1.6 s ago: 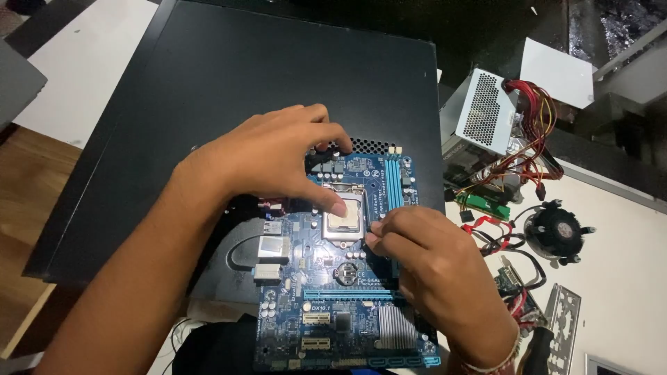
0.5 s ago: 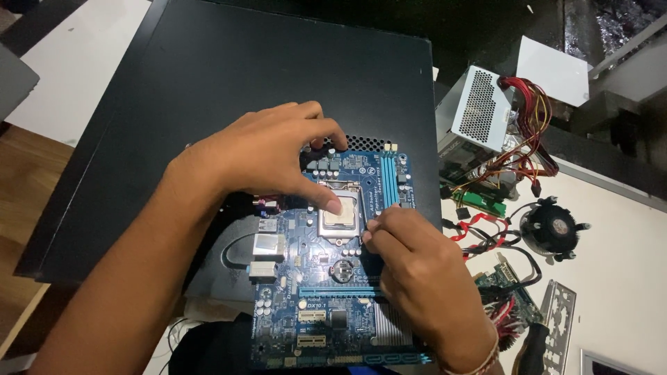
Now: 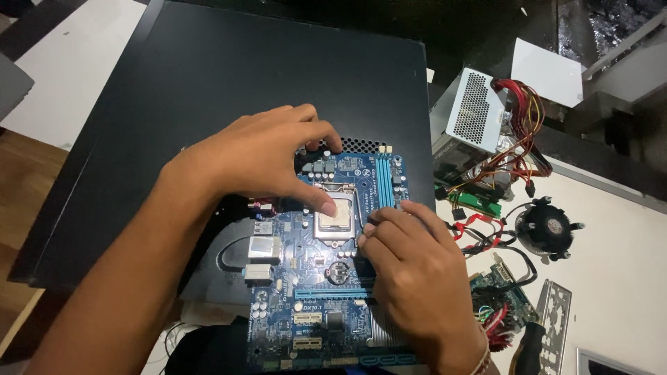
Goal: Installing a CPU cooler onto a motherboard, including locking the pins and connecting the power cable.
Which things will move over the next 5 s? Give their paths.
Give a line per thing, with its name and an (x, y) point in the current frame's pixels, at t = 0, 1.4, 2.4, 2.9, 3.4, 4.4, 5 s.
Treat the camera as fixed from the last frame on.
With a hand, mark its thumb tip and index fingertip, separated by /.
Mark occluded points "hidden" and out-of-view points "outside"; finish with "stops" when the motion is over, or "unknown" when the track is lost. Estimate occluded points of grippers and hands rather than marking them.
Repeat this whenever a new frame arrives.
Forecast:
metal CPU socket lever: (357, 217) (351, 225) (342, 204) (338, 193) (354, 215) stops
left hand: (332, 217)/(337, 154) (341, 211)/(333, 150) (342, 159)/(334, 156) (343, 156)/(335, 154) (342, 156)/(328, 157) (306, 100)/(271, 128) (279, 77)/(248, 114)
right hand: (384, 250)/(361, 238) (384, 257)/(353, 201) (380, 258)/(332, 194) (375, 259)/(328, 191) (394, 214)/(385, 187) (390, 173)/(383, 138) (515, 189)/(514, 174)

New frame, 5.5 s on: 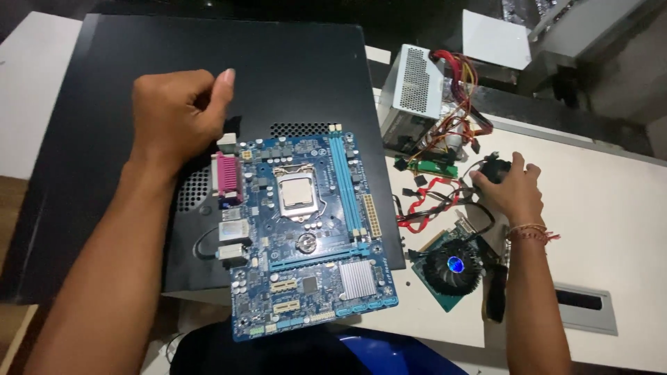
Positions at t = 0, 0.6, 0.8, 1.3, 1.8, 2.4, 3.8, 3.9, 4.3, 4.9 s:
black Intel CPU cooler with cable: (495, 175) (501, 168) (520, 155) (524, 123) (576, 147) (387, 113) (317, 126) (319, 125) (315, 118) (313, 119)
left hand: (230, 76)/(207, 113) (237, 77)/(215, 115) (243, 81)/(228, 103) (263, 93)/(256, 95) (267, 99)/(258, 90) (298, 162)/(293, 63) (319, 165)/(300, 71) (314, 183)/(299, 73) (308, 173)/(289, 70) (312, 176)/(282, 86)
right hand: (473, 171)/(514, 156) (480, 175)/(511, 155) (495, 164)/(532, 140) (493, 135)/(549, 77) (524, 159)/(575, 163) (420, 170)/(419, 58) (353, 146)/(327, 72) (348, 144)/(329, 75) (352, 127)/(354, 58) (356, 123)/(348, 62)

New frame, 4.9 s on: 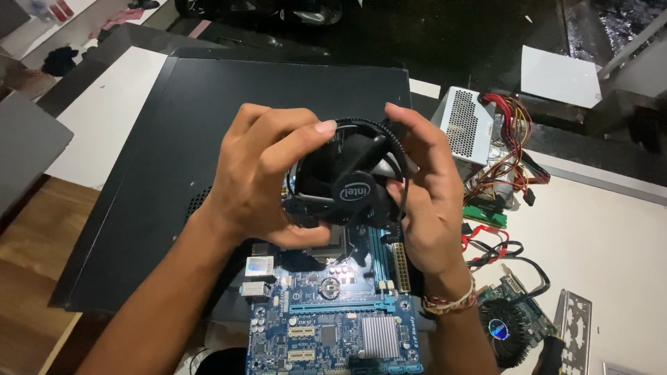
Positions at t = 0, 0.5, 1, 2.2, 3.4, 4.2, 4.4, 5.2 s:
black Intel CPU cooler with cable: (347, 175) (350, 175) (350, 177) (377, 131) (350, 152) (341, 149) (334, 147) (317, 154)
left hand: (345, 221)/(322, 135) (341, 228)/(325, 137) (344, 225)/(324, 138) (349, 202)/(312, 70) (327, 181)/(305, 75) (319, 155)/(299, 81) (313, 149)/(293, 79) (300, 137)/(283, 87)
right hand: (393, 175)/(391, 112) (394, 172)/(394, 114) (407, 171)/(395, 115) (405, 157)/(433, 118) (384, 174)/(396, 134) (348, 196)/(382, 122) (325, 221)/(379, 122) (381, 190)/(382, 138)

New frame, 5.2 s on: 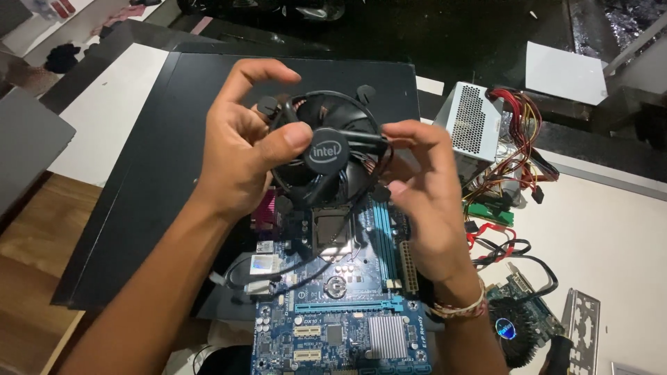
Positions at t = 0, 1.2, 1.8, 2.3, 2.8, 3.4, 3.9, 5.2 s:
black Intel CPU cooler with cable: (325, 149) (335, 187) (327, 210) (328, 213) (328, 213) (333, 197) (333, 167) (344, 167)
left hand: (308, 131)/(290, 80) (332, 148)/(330, 142) (337, 154)/(329, 169) (337, 156)/(331, 175) (338, 155)/(330, 176) (335, 140)/(331, 144) (324, 123)/(327, 104) (329, 206)/(331, 131)
right hand: (391, 186)/(392, 133) (366, 181)/(381, 142) (352, 197)/(364, 163) (352, 199)/(364, 171) (354, 198)/(362, 168) (370, 174)/(384, 139) (360, 193)/(380, 140) (348, 223)/(389, 115)

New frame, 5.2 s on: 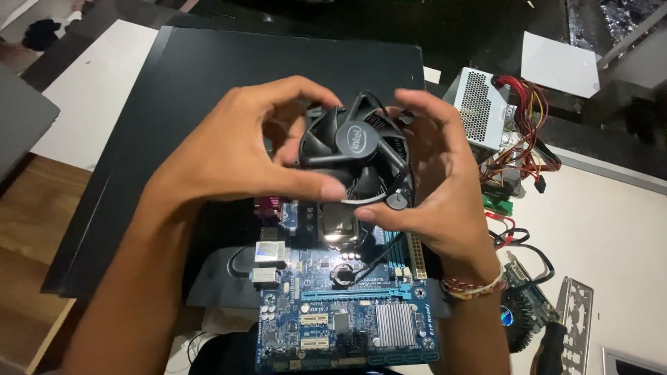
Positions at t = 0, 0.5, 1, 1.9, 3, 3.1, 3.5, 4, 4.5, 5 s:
black Intel CPU cooler with cable: (354, 151) (350, 160) (343, 166) (337, 134) (326, 124) (326, 125) (358, 135) (364, 143) (356, 135) (345, 124)
left hand: (339, 192)/(340, 113) (347, 229)/(375, 94) (349, 232)/(366, 75) (306, 135)/(340, 83) (287, 165)/(274, 114) (265, 110)/(310, 88) (319, 115)/(362, 127) (334, 116)/(357, 144) (321, 87)/(380, 114) (308, 69)/(355, 87)
right hand: (358, 209)/(404, 96) (358, 212)/(390, 110) (353, 218)/(393, 104) (428, 153)/(426, 97) (402, 148)/(405, 107) (407, 152)/(408, 112) (378, 169)/(411, 110) (383, 153)/(404, 117) (364, 165)/(402, 107) (347, 193)/(330, 134)

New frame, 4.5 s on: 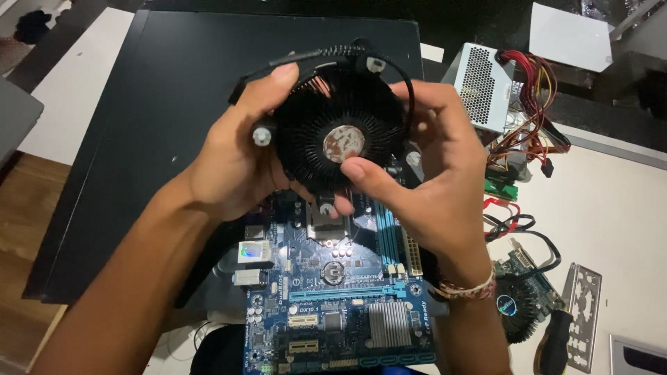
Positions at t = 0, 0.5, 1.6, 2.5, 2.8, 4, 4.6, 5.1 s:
black Intel CPU cooler with cable: (339, 125) (328, 112) (326, 108) (344, 151) (342, 160) (355, 175) (351, 116) (310, 109)
left hand: (293, 72)/(367, 100) (279, 50)/(339, 70) (270, 43)/(355, 87) (337, 189)/(355, 83) (341, 203)/(354, 89) (354, 236)/(375, 116) (367, 163)/(345, 93) (324, 180)/(263, 25)
right hand: (348, 158)/(389, 92) (332, 189)/(310, 125) (405, 117)/(409, 103) (420, 142)/(399, 117) (413, 161)/(398, 136) (551, 116)/(584, 109) (503, 98)/(524, 76) (429, 123)/(431, 75)

